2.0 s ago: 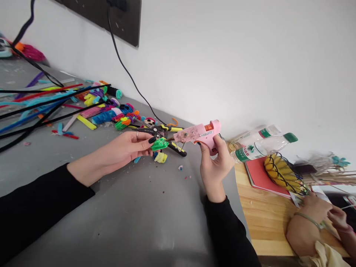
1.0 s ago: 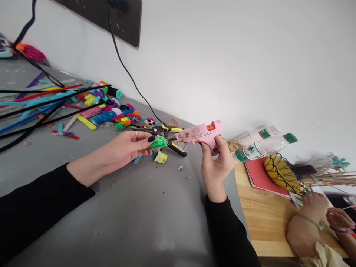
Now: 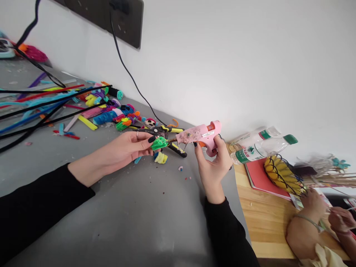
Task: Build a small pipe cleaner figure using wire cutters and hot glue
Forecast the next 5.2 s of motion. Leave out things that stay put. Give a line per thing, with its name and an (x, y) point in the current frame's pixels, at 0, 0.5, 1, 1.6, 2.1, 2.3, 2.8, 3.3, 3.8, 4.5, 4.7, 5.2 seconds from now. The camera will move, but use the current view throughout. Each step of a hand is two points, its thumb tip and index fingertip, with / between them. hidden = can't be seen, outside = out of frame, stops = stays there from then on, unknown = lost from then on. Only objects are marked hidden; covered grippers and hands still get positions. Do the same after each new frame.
pink hot glue gun: (201, 134) (202, 134) (201, 133) (205, 133) (211, 137) (209, 138) (208, 142) stops
green folded pipe cleaner piece: (159, 143) (159, 144) (159, 143) (158, 141) (156, 135) (157, 136) (157, 136) (158, 138) (161, 142) (160, 142) (161, 143) (161, 146)
yellow and blue pipe cleaner roll: (161, 158) (161, 158) (161, 158) (161, 158) (161, 158) (161, 158) (161, 158) (181, 140) (181, 144) (177, 145) (176, 146) (175, 147)
left hand: (158, 144)/(157, 143) (158, 143)/(159, 142) (158, 143)/(158, 143) (155, 140)/(156, 138) (153, 136)/(154, 134) (154, 136)/(154, 134) (156, 137)/(154, 134) (157, 139)/(154, 134) (162, 145)/(157, 139) (165, 146)/(158, 139) stops
right hand: (199, 142)/(207, 136) (200, 142)/(207, 136) (199, 142)/(206, 136) (203, 141)/(210, 135) (210, 141)/(213, 141) (207, 141)/(210, 142) (185, 148)/(182, 143) (181, 147)/(183, 135) (183, 147)/(187, 140) (179, 150)/(184, 143) (178, 151)/(183, 145) (176, 152)/(180, 147)

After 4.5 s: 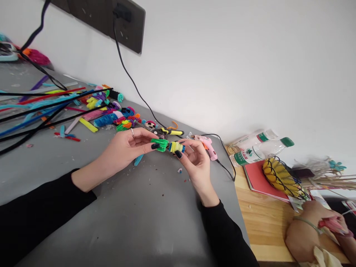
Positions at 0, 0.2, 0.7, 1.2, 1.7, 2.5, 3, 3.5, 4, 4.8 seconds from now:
right hand: (178, 153)/(183, 146) (177, 154)/(182, 147) (175, 154)/(180, 149) (173, 156)/(177, 150) (174, 155)/(178, 148) (174, 154)/(174, 146) stops

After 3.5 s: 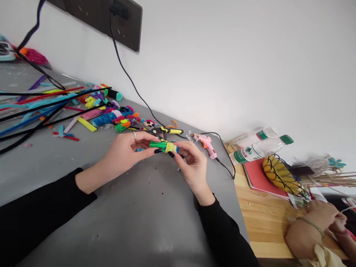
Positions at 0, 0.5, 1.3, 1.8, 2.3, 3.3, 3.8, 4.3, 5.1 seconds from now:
left hand: (160, 149)/(160, 144) (159, 151)/(161, 144) (161, 149)/(161, 145) (157, 147)/(160, 141) (157, 148)/(161, 145) (155, 150)/(160, 147) (153, 147)/(158, 146) (155, 148)/(162, 143) (156, 150)/(163, 143)

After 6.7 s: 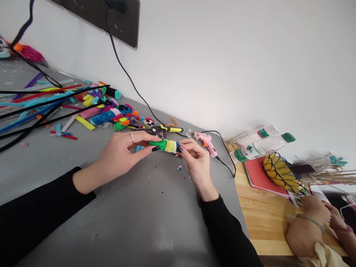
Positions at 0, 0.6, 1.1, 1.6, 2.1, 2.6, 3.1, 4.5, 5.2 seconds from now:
left hand: (154, 144)/(160, 142) (160, 142)/(159, 137) (162, 143)/(160, 141) (163, 145)/(162, 142) (163, 146)/(162, 142) (160, 144)/(160, 142) (163, 146)/(162, 143) (156, 145)/(162, 144) (159, 147)/(162, 147)
right hand: (178, 149)/(178, 149) (179, 148)/(181, 136) (177, 151)/(176, 141) (176, 152)/(175, 144) (178, 150)/(176, 147) (175, 151)/(175, 138) (176, 150)/(176, 146) (174, 151)/(175, 144) (172, 151)/(171, 145)

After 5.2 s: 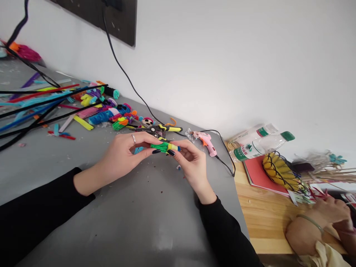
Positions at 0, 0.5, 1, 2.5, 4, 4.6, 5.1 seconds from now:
green folded pipe cleaner piece: (160, 148) (160, 148) (158, 148) (165, 167) stops
yellow and blue pipe cleaner roll: (174, 148) (173, 149) (171, 143) (159, 158) stops
left hand: (158, 146)/(161, 146) (157, 148)/(161, 147) (160, 153)/(158, 147) (161, 149)/(157, 150) (162, 150)/(154, 152) (141, 125)/(141, 124) (83, 103)/(68, 100)
right hand: (171, 150)/(170, 145) (171, 151)/(169, 146) (178, 145)/(177, 140) (169, 156)/(161, 155) (168, 158)/(163, 160) (176, 147)/(175, 149) (180, 146)/(180, 154)

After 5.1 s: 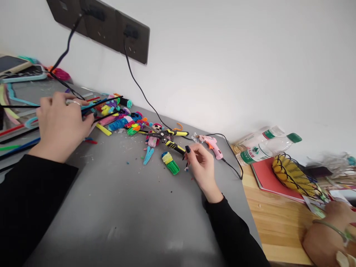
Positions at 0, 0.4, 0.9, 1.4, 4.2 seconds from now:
long black pipe cleaner: (83, 111) (86, 110) (170, 157) (190, 139) (264, 144)
left hand: (105, 112)/(93, 111) (102, 106)/(96, 109) (172, 153)/(174, 157) (162, 132)/(165, 134) unknown
right hand: (188, 148)/(187, 156) (187, 151)/(187, 142) (181, 156)/(180, 146) (219, 138)/(211, 143) (189, 136)/(185, 142)

